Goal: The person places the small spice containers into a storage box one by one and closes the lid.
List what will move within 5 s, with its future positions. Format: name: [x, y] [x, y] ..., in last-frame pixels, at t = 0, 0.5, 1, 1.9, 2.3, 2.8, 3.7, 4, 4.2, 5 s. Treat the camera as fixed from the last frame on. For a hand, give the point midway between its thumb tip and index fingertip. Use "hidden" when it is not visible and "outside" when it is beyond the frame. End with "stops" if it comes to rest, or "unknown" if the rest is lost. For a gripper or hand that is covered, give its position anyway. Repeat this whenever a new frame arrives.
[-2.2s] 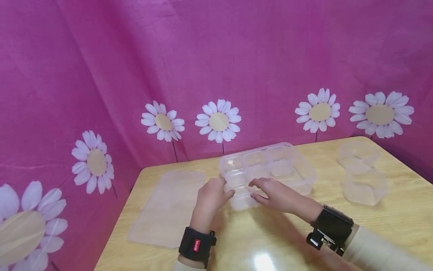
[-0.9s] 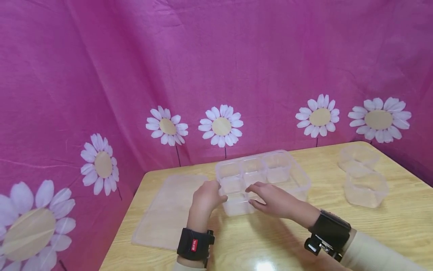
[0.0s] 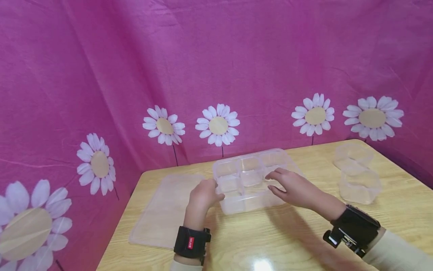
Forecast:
small clear plastic container: [360, 185] [360, 185] [360, 185] [359, 187] [357, 186] [355, 185] [349, 180] [345, 174] [341, 172] [331, 168]
right hand: [268, 181] [297, 175] [333, 174] [359, 187] [359, 189] [358, 188] [353, 181] [349, 176] [345, 175] [337, 171]

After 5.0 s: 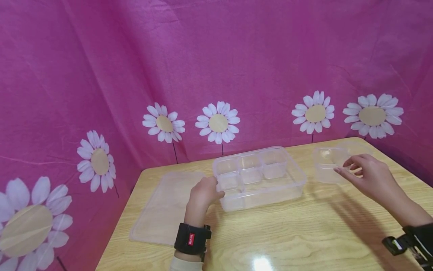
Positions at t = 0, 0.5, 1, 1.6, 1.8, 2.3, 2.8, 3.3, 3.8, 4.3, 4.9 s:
small clear plastic container: [332, 165] [327, 163] [320, 161] [309, 159] [305, 159] [295, 159] [285, 161] [272, 165] [262, 167] [258, 170] [254, 172]
right hand: [337, 169] [333, 167] [327, 165] [318, 163] [314, 163] [303, 163] [293, 164] [280, 169] [271, 168] [269, 171] [266, 175]

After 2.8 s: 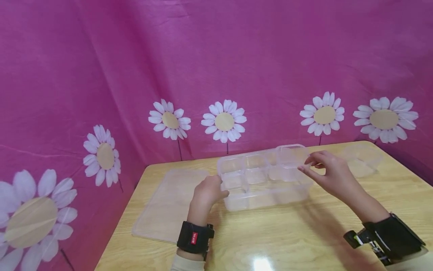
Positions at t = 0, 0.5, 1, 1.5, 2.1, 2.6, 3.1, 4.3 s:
small clear plastic container: [292, 163] [279, 166] [269, 168] [264, 171] [260, 173] [260, 174] [259, 175] [259, 178]
right hand: [301, 167] [287, 171] [278, 169] [275, 172] [273, 176] [273, 177] [272, 178] [271, 182]

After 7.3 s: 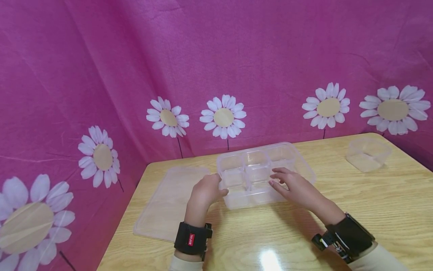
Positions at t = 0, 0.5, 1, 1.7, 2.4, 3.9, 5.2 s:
right hand: [270, 177] [269, 178] [274, 180] [273, 181] [271, 182] [367, 154] [365, 162]

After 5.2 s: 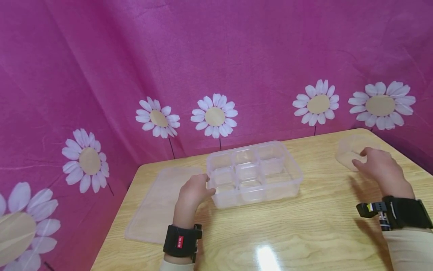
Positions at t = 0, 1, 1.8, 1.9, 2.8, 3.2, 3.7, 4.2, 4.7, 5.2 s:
small clear plastic container: [353, 154] [353, 157] [339, 150] [335, 148] [311, 142] [304, 145] [297, 151] [294, 155] [292, 156] [289, 154]
right hand: [354, 158] [358, 156] [342, 150] [340, 149] [321, 148] [316, 153] [308, 155] [305, 159] stops

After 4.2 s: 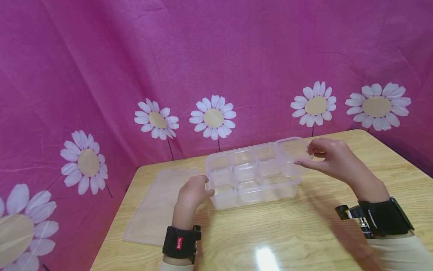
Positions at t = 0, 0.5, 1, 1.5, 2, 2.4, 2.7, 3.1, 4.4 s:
small clear plastic container: [292, 156] [290, 157] [287, 155] [283, 156] [280, 161] [277, 166] [276, 169] [275, 172] [275, 176]
right hand: [303, 159] [302, 159] [301, 159] [297, 162] [292, 165] [289, 168] [288, 170] [287, 172] [287, 177]

